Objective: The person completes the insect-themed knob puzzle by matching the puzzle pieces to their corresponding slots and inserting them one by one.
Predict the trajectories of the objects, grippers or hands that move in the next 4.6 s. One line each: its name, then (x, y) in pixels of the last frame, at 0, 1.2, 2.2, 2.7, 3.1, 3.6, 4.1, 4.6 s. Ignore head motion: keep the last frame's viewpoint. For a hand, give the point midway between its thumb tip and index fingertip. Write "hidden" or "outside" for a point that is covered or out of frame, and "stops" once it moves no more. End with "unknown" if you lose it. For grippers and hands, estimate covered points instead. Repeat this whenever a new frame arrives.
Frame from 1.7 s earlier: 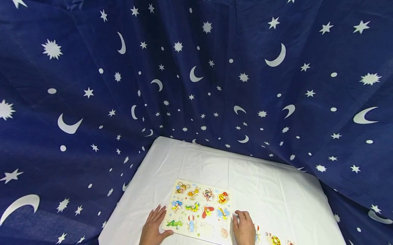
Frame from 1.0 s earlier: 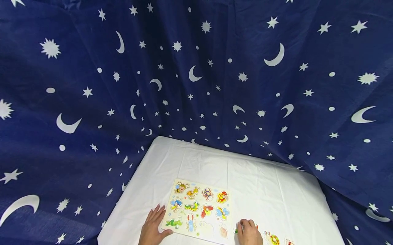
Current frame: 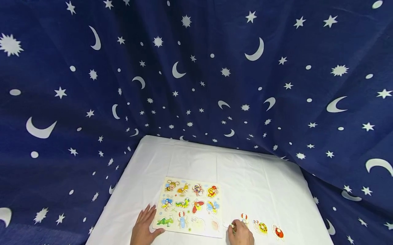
green grasshopper puzzle piece: (234, 229) (223, 217) (189, 213) (174, 215) (165, 220) (162, 223) stops
right hand: (237, 231) (230, 218) (195, 216) (180, 220) (171, 224) (168, 226) stops

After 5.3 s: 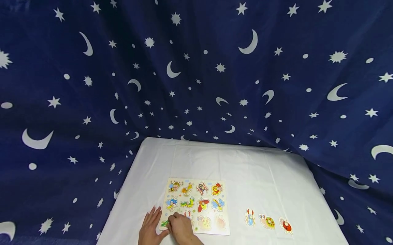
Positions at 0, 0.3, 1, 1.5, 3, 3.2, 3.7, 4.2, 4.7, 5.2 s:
right hand: (172, 227) (174, 224) (174, 226) (173, 225) (228, 204) (237, 205) (255, 212) (255, 214) (257, 218) (257, 219)

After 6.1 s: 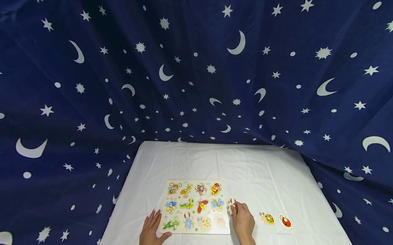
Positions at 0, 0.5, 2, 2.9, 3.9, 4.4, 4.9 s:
blue stag beetle puzzle piece: (233, 206) (217, 207) (187, 219) (186, 220) (187, 220) stops
right hand: (239, 208) (222, 209) (189, 224) (190, 224) (191, 225) (208, 214) (222, 209)

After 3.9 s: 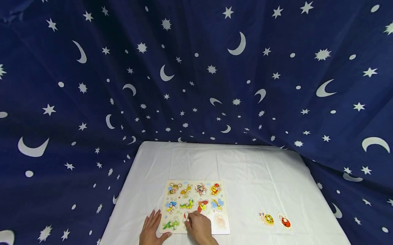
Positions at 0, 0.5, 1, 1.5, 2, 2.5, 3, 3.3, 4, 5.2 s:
yellow snail puzzle piece: (267, 218) (267, 218) (267, 218) (267, 218) (267, 218) (267, 218) (267, 219) (267, 218) (260, 214) (216, 212)
right hand: (191, 225) (208, 214) (222, 209) (244, 207) (260, 209) (269, 216) (274, 221) (274, 221) (268, 217) (222, 214)

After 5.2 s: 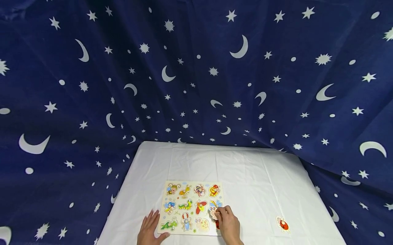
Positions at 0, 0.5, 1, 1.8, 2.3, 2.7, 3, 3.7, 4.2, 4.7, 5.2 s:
yellow snail puzzle piece: (215, 214) (205, 219) (201, 222) stops
right hand: (221, 215) (210, 223) (205, 226) (205, 229) (205, 229) (205, 229) (208, 231) (255, 212) (283, 217) (290, 225) (292, 228)

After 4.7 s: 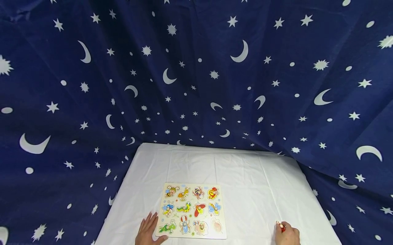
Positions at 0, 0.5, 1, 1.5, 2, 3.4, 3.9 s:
red ladybug puzzle piece: (281, 227) (280, 226) (266, 220) (238, 216) (221, 221) (216, 225) (216, 225)
right hand: (288, 228) (290, 231) (273, 223) (243, 218) (227, 222) (220, 229) (239, 222)

